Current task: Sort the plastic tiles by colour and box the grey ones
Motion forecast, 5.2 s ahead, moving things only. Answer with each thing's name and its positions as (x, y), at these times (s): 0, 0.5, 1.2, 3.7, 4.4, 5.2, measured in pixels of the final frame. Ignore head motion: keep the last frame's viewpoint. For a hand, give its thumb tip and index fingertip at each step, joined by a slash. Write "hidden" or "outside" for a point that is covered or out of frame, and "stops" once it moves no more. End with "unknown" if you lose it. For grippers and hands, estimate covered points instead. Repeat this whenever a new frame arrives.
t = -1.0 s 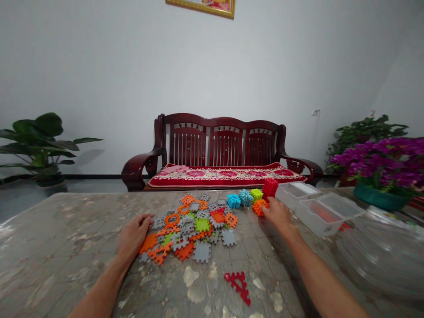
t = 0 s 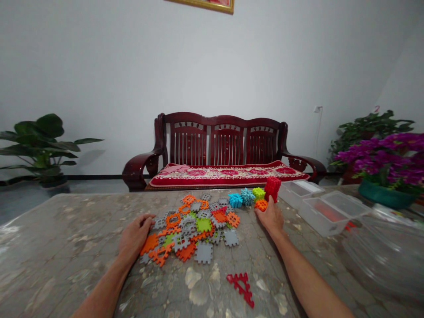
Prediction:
solid orange square tile: (150, 243) (150, 243) (150, 231) (261, 205) stops
left hand: (151, 218)/(154, 217) (151, 219)/(155, 217) (156, 233)/(150, 236) unknown
right hand: (258, 207)/(270, 196) (261, 205)/(273, 197) (256, 214)/(252, 203) (264, 205)/(268, 195) (215, 236)/(210, 220) (218, 226)/(214, 224)

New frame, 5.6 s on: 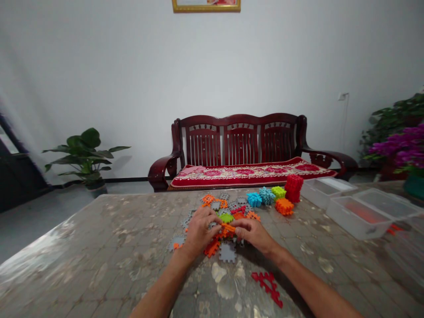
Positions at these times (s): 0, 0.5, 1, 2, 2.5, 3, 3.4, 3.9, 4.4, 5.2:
orange square tile with round hole: (227, 228) (281, 196) (285, 203) (284, 203) (284, 203) (284, 203) (284, 203) (284, 203) hidden hidden
orange square tile with round hole: hidden (229, 229) (229, 229) (229, 229) (229, 229) (225, 226) (254, 212) (268, 219) (279, 204) (282, 203)
left hand: (222, 226)/(223, 227) (178, 211)/(177, 206) (175, 218)/(176, 215) (185, 221)/(188, 217) stops
right hand: (233, 230)/(228, 228) (275, 199)/(279, 195) (286, 204)/(290, 197) (261, 220)/(256, 212) (248, 225)/(242, 220) (225, 234)/(220, 232) (258, 205)/(252, 204) (272, 223)/(271, 214) (278, 211)/(279, 198) (279, 204)/(275, 197)

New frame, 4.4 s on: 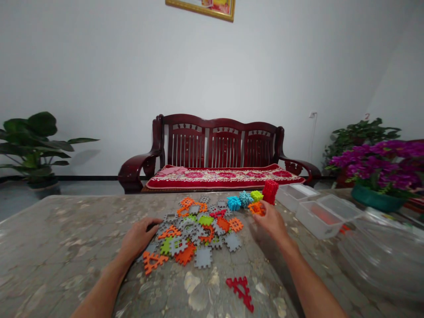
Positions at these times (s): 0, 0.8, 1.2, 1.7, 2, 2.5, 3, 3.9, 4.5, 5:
solid orange square tile: (223, 223) (223, 223) (222, 224) (234, 213) (245, 214) (245, 212) hidden hidden hidden hidden
orange perforated square tile: (236, 224) (236, 224) (236, 224) (236, 224) (236, 224) (236, 224) (231, 226) (248, 216) stops
right hand: (256, 215)/(257, 203) (256, 208)/(254, 202) (225, 232)/(223, 217) (241, 211)/(236, 211) (252, 218)/(248, 211) (245, 223)/(239, 218) (237, 231)/(231, 222) (249, 219)/(253, 212) (227, 226)/(225, 221) (232, 228)/(227, 227)

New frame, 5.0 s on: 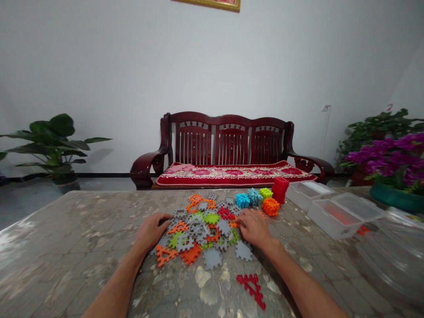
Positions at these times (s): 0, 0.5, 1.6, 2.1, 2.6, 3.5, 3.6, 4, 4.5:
orange perforated square tile: (234, 223) (236, 225) (239, 224) (258, 213) stops
orange square tile with round hole: hidden (211, 236) (211, 236) (211, 236) (211, 236) (225, 215) (237, 217) (250, 232) (247, 230)
right hand: (241, 225)/(236, 223) (236, 228)/(235, 217) (247, 228)/(244, 215) (265, 216)/(266, 210) (259, 218)/(263, 211) (232, 213)/(228, 217) (241, 208)/(237, 215) (254, 216)/(251, 218) (250, 236)/(252, 228)

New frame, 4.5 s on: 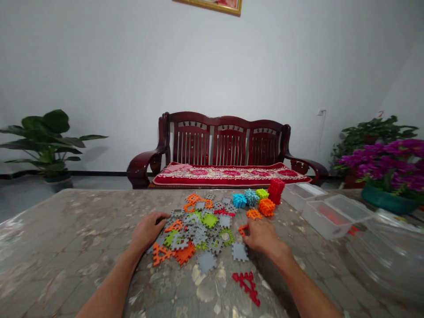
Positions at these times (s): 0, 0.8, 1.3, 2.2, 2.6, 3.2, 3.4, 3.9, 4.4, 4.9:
orange square tile with round hole: (244, 230) (252, 216) (254, 215) (241, 225) (241, 225) (241, 225) (241, 225) (240, 223) (252, 211) (254, 215)
right hand: (247, 236)/(248, 228) (258, 218)/(253, 214) (257, 220)/(261, 214) (255, 219)/(258, 211) (254, 218)/(256, 208) (269, 203)/(275, 195) (270, 204)/(275, 195) (242, 230)/(243, 223) (256, 215)/(255, 205) (257, 220)/(259, 209)

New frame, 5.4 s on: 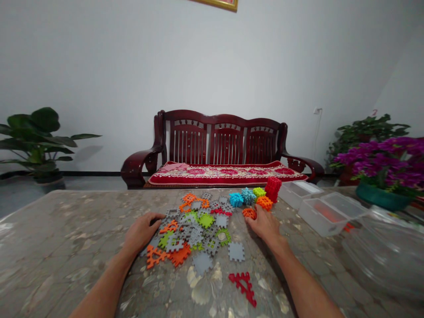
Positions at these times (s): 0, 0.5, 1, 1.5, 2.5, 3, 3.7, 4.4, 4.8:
right hand: (249, 216)/(255, 210) (248, 216)/(252, 211) (247, 216)/(249, 207) (246, 215)/(244, 210) (245, 218)/(242, 219) stops

